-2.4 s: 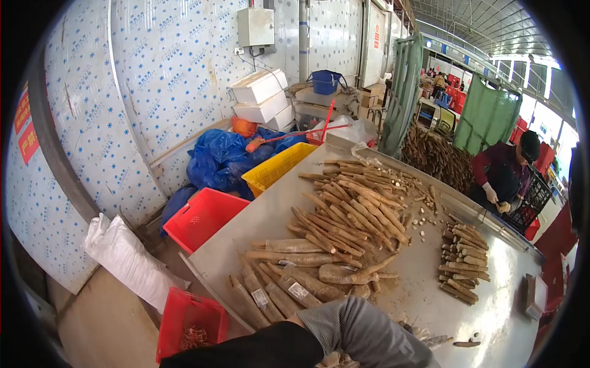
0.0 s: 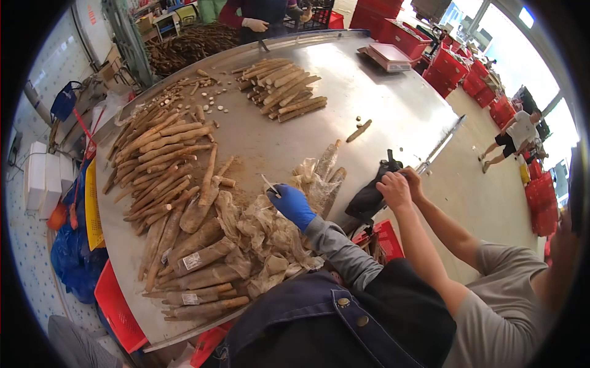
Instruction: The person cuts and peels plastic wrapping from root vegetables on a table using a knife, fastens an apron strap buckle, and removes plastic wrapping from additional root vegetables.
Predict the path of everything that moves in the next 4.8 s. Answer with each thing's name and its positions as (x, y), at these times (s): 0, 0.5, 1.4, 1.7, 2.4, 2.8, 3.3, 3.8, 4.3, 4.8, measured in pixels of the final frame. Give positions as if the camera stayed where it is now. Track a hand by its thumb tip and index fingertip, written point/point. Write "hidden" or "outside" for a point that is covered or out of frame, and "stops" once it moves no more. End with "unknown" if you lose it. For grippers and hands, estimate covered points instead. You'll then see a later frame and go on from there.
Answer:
knife with wooden handle: hidden hidden (291, 176) (277, 191) (282, 217) (282, 217) (282, 217) (282, 217) (282, 217) (268, 190)
bundle of long yams: (167, 239) (167, 239) (167, 239) (167, 239) (167, 239) (167, 239) (167, 239) (169, 240) (166, 233) (185, 200)
clear plastic wrapping: (170, 233) (170, 233) (170, 233) (170, 233) (170, 233) (171, 230) (173, 227) (174, 223) (173, 221) (192, 210)

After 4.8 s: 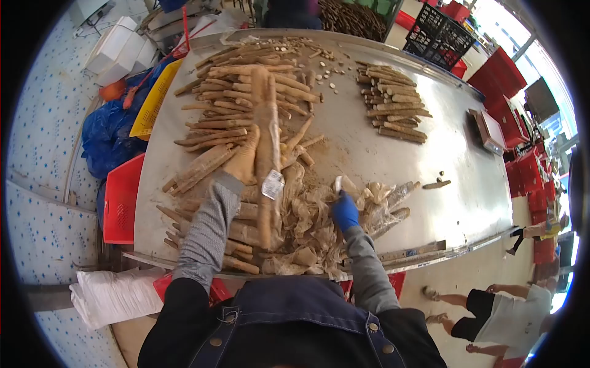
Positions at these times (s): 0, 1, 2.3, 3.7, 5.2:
knife with wooden handle: (339, 188) (311, 182) (387, 113) (371, 228) (324, 174)
bundle of long yams: (266, 152) (296, 144) (305, 158) (276, 101) (223, 120)
clear plastic wrapping: (269, 166) (301, 156) (308, 171) (366, 178) (363, 189)
left hand: (252, 128)/(276, 140) (293, 126)/(298, 127) (308, 135)/(305, 136) (242, 82)/(249, 85) (178, 162)/(178, 158)
right hand: (338, 200)/(340, 193) (310, 191)/(316, 197) (381, 118)/(380, 122) (407, 190)/(403, 189) (314, 183)/(317, 172)

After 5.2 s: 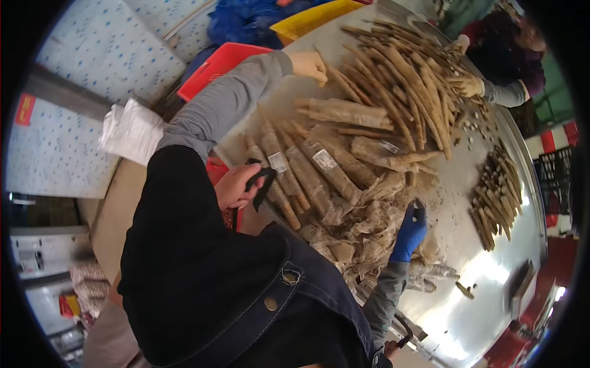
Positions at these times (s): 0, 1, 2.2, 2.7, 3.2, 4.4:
knife with wooden handle: (417, 206) (406, 236) stops
left hand: (320, 86)/(321, 83) (331, 292)/(341, 279) (373, 256)/(370, 254) (320, 318)/(323, 314) (337, 329)/(345, 329) (319, 265)/(344, 249)
right hand: (408, 207)/(418, 201) (368, 304)/(373, 295) (377, 289)/(382, 284) (351, 277)/(346, 274) (323, 288)/(320, 277) (329, 268)/(332, 264)

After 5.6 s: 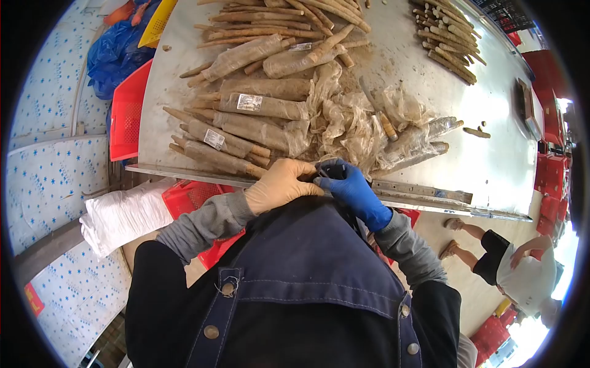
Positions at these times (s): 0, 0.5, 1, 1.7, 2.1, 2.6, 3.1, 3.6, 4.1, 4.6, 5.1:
left hand: (325, 193)/(324, 180) (324, 189)/(326, 195) (324, 187)/(328, 194) (329, 193)/(333, 196) (317, 200)/(311, 195) (310, 196)/(301, 189) (290, 182)/(298, 177) (288, 159)/(279, 173) (292, 183)/(285, 168) (319, 176)/(316, 156) (321, 177)/(317, 169)
right hand: (317, 181)/(320, 169) (337, 194)/(350, 157) (328, 192)/(334, 147) (316, 214)/(336, 141) (321, 172)/(315, 169) (308, 186)/(306, 178) (308, 176)/(305, 175) (296, 188)/(289, 177) (300, 174)/(297, 163) (321, 130)/(302, 133) (332, 180)/(322, 185)

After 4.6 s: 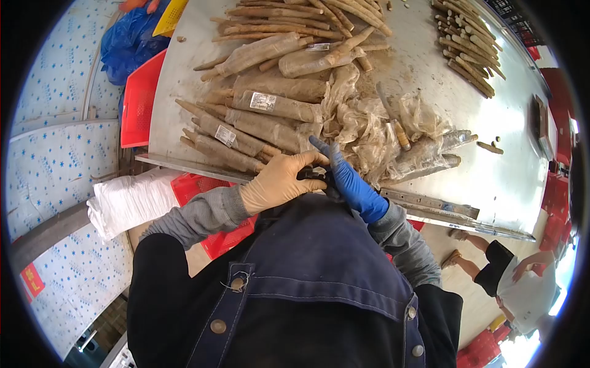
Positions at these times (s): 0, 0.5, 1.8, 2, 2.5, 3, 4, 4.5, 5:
left hand: (327, 188)/(326, 167) (329, 188)/(326, 179) (338, 204)/(334, 186) (339, 204)/(337, 188) (329, 212)/(334, 190) (333, 203)/(346, 180) (290, 192)/(284, 193) (282, 194)/(270, 203) (331, 234)/(324, 218)
right hand: (333, 142)/(314, 140) (340, 192)/(330, 194) (358, 203)/(361, 196) (355, 200)/(357, 192) (353, 201)/(353, 192) (350, 207)/(348, 194) (288, 220)/(296, 212) (311, 213)/(316, 204) (342, 196)/(334, 197)

